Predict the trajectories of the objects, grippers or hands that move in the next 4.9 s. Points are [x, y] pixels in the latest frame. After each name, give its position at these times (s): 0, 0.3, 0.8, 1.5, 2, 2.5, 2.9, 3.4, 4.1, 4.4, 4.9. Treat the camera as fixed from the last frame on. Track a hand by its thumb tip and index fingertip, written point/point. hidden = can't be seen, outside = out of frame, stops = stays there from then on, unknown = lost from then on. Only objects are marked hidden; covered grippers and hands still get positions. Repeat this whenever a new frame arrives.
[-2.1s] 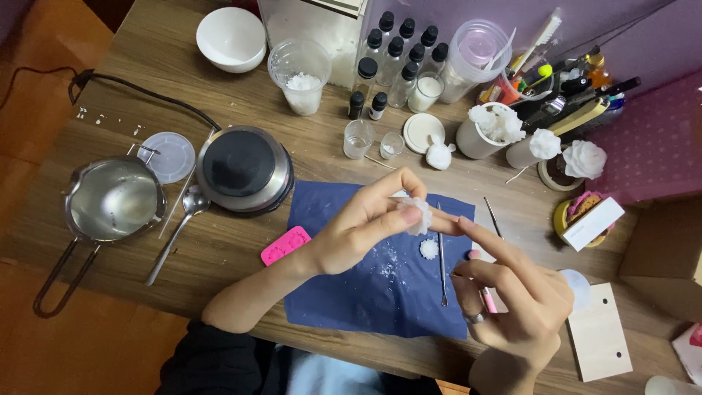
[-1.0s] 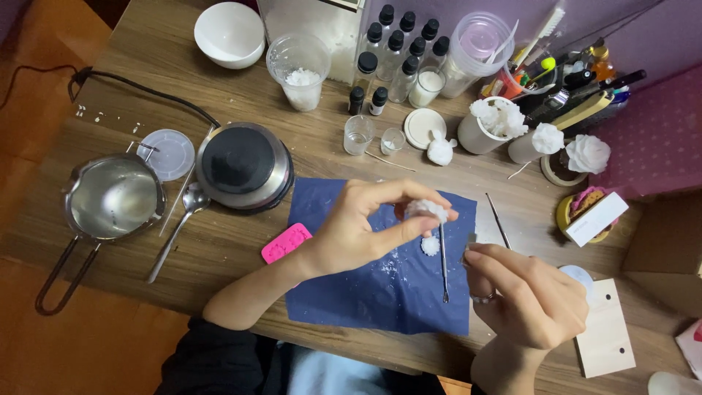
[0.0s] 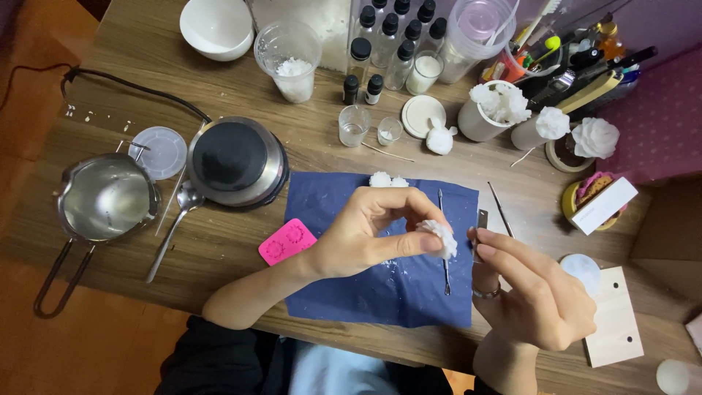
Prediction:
white wax flower: [440, 238] [439, 243] [436, 247] [436, 252] [436, 260] [437, 262] [440, 265] [437, 260] [437, 268] stops
small metal craft blade: [480, 228] [488, 225] [475, 234] [478, 234] [478, 236] [469, 235] [467, 233] [487, 233] [462, 266] hidden hidden
left hand: [440, 245]/[443, 233] [444, 251]/[453, 234] [443, 257]/[440, 242] [442, 261]/[438, 245] [441, 268]/[443, 252] [443, 271]/[444, 255] [445, 275]/[449, 257] [441, 271]/[451, 237] [439, 260]/[447, 249] stops
right hand: [489, 257]/[487, 247] [487, 255]/[486, 243] [482, 256]/[473, 249] [478, 267]/[467, 255] [480, 277]/[469, 262] [475, 274]/[465, 258] [474, 273]/[466, 259] [489, 279]/[489, 262] [468, 264]/[463, 260] [466, 269]/[461, 262] [465, 270]/[460, 263]

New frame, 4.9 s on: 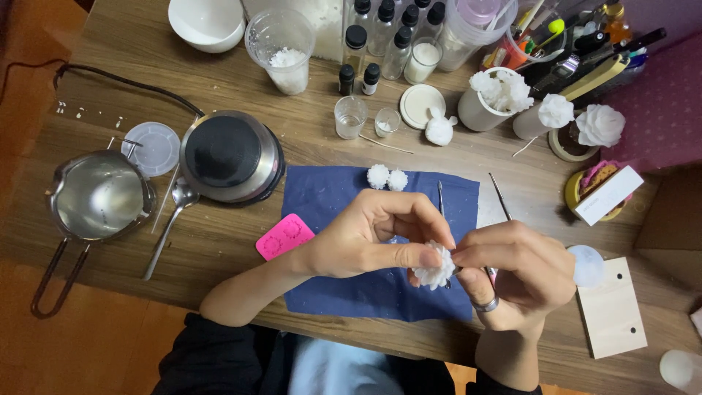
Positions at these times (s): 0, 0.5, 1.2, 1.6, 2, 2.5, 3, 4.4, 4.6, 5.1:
white wax flower: [435, 267] [433, 263] [424, 244] [430, 248] [433, 250] [433, 252] [433, 259] [438, 257] [437, 255] [429, 241]
left hand: [439, 261]/[448, 246] [436, 257]/[442, 243] [432, 243]/[443, 234] [433, 250]/[437, 229] [436, 252]/[445, 231] [438, 256]/[449, 234] [436, 258]/[446, 240] [440, 264]/[453, 233] [441, 260]/[451, 237] [435, 250]/[438, 226]
right hand: [463, 266]/[459, 258] [456, 270]/[451, 258] [479, 264]/[464, 248] [465, 252]/[464, 247] [463, 251]/[465, 247] [452, 264]/[452, 253] [443, 282]/[445, 268] [454, 268]/[456, 260] [451, 269]/[457, 261] [464, 274]/[467, 263]

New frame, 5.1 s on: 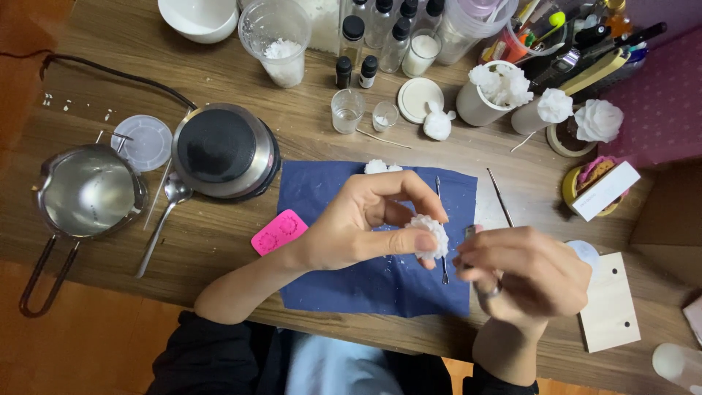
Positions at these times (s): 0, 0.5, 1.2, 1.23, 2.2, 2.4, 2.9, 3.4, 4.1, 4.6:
small metal craft blade: [468, 235] [462, 223] [465, 219] [465, 219] [464, 220] [463, 222] hidden hidden hidden hidden
right hand: [465, 270]/[467, 259] [468, 252]/[463, 245] [464, 249]/[462, 244] [464, 249]/[462, 243] [463, 250]/[459, 243] [460, 253]/[458, 244] [457, 258]/[451, 250] stops

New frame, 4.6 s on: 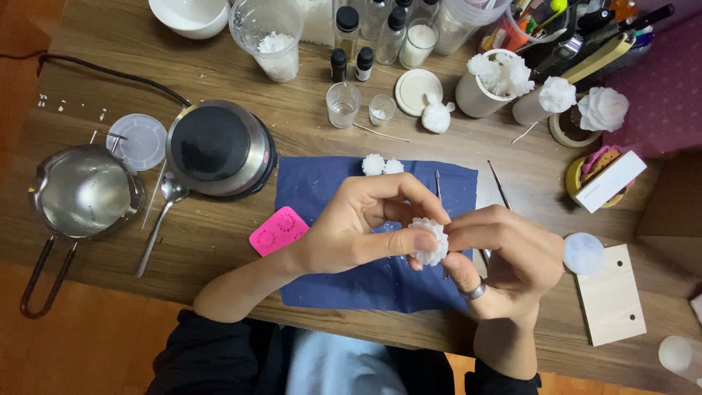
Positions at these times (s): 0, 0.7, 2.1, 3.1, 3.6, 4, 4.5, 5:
right hand: [447, 254]/[446, 248] [469, 245]/[465, 238] [452, 246]/[450, 237] [456, 246]/[455, 240] [458, 245]/[456, 239] [454, 255]/[450, 250] [452, 253]/[458, 241] [447, 263]/[456, 244]

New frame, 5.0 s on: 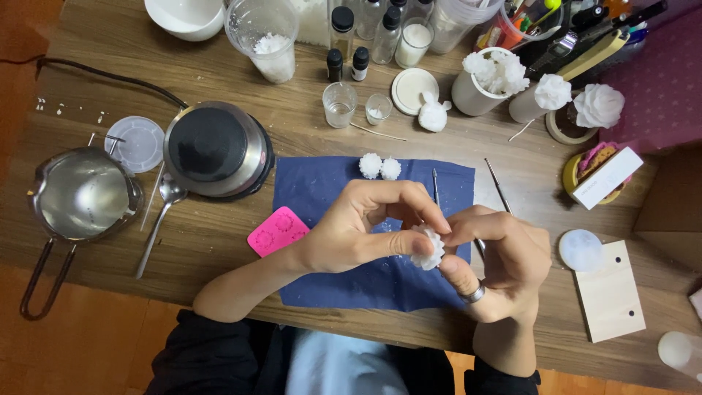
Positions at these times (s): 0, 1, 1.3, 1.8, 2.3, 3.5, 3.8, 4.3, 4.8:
white wax flower: [428, 247] [423, 249] [412, 269] [319, 242] [330, 264] [323, 273] [326, 274] [331, 271] [324, 280]
left hand: [434, 247]/[443, 230] [431, 248]/[444, 227] [422, 268]/[433, 244] [330, 255]/[323, 230] [337, 277]/[333, 253] [337, 285]/[332, 264] [337, 285]/[335, 267] [336, 284]/[335, 260] [338, 290]/[338, 270]
right hand: [443, 260]/[453, 241] [432, 263]/[473, 228] [430, 300]/[467, 261] [402, 268]/[409, 272] [409, 277]/[403, 282] [405, 297]/[396, 296] stops

